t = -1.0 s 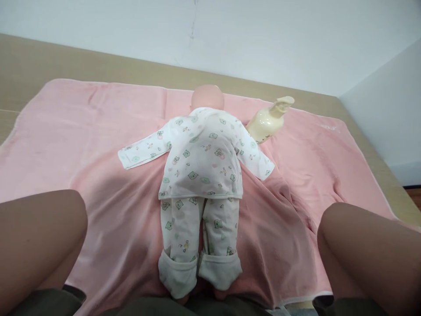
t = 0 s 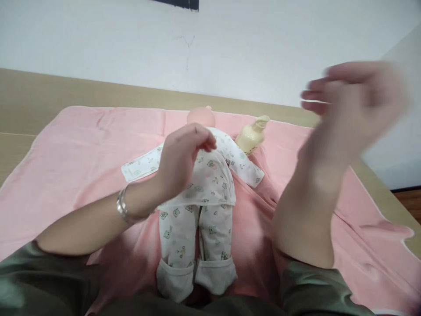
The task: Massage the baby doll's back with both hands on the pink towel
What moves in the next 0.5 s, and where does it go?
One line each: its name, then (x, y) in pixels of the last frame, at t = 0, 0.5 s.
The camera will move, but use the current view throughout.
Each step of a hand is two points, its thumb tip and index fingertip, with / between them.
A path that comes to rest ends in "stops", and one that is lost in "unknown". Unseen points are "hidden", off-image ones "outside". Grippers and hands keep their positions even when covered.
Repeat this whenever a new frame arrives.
left hand: (204, 130)/(212, 141) (224, 88)/(257, 91)

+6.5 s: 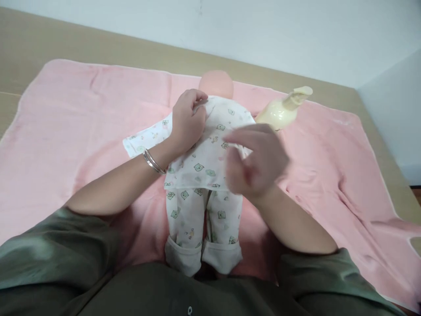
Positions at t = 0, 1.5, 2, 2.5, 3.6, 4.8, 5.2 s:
left hand: (200, 108)/(207, 102) (198, 113)/(205, 110) (206, 116)/(212, 110) (200, 111)/(203, 117) (205, 118)/(207, 112) (208, 121)/(206, 120) (206, 112)/(203, 123)

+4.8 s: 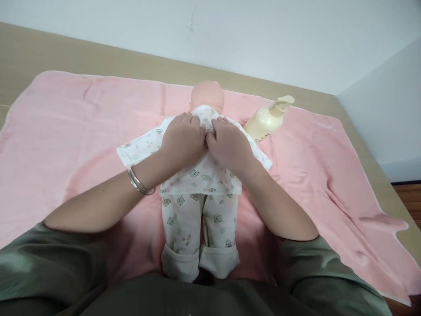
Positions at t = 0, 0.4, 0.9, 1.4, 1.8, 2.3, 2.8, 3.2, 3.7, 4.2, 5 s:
left hand: (201, 127)/(200, 127) (199, 119)/(197, 129) (202, 127)/(203, 130) (202, 127)/(202, 132) (200, 121)/(203, 121) (205, 128)/(202, 114) (199, 123)/(197, 115) (196, 120)/(199, 121) (201, 128)/(200, 121) (198, 122)/(199, 117) (196, 119)/(200, 121)
right hand: (211, 128)/(209, 126) (209, 131)/(209, 127) (212, 126)/(212, 122) (210, 129)/(213, 109) (209, 126)/(213, 110) (212, 120)/(216, 108) (210, 126)/(216, 110) (207, 133)/(214, 119) (209, 122)/(219, 113) (208, 125)/(214, 126) (205, 133)/(215, 116)

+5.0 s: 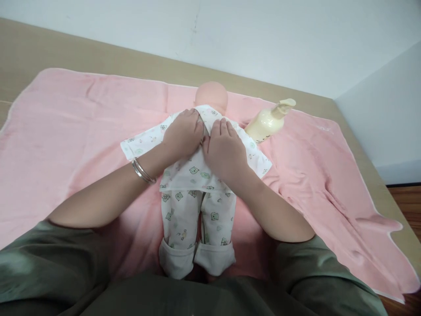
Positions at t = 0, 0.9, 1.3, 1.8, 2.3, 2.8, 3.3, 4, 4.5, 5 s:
left hand: (198, 119)/(202, 121) (203, 126)/(201, 116) (196, 116)/(200, 124) (197, 118)/(203, 116) (200, 119)/(202, 121) (203, 123)/(203, 119) (204, 127)/(205, 117) (199, 118)/(201, 111) (198, 118)/(201, 117) (199, 118)/(201, 124)
right hand: (208, 134)/(217, 117) (214, 118)/(217, 117) (205, 134)/(214, 119) (209, 124)/(219, 108) (209, 126)/(216, 118) (213, 120)/(217, 119) (212, 121)/(219, 109) (212, 121)/(214, 113) (215, 123)/(214, 102) (210, 128)/(208, 104)

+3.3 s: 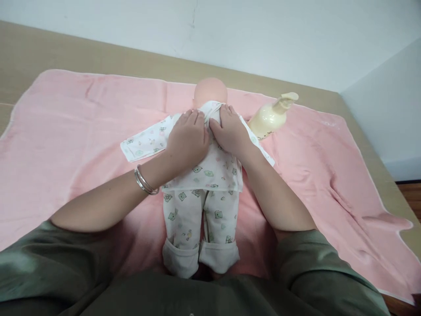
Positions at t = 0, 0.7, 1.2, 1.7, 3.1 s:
left hand: (204, 124)/(204, 115) (198, 115)/(201, 108) stops
right hand: (212, 118)/(219, 106) (211, 118)/(214, 110) (215, 120)/(214, 99) (209, 126)/(208, 101) (263, 77)/(258, 56)

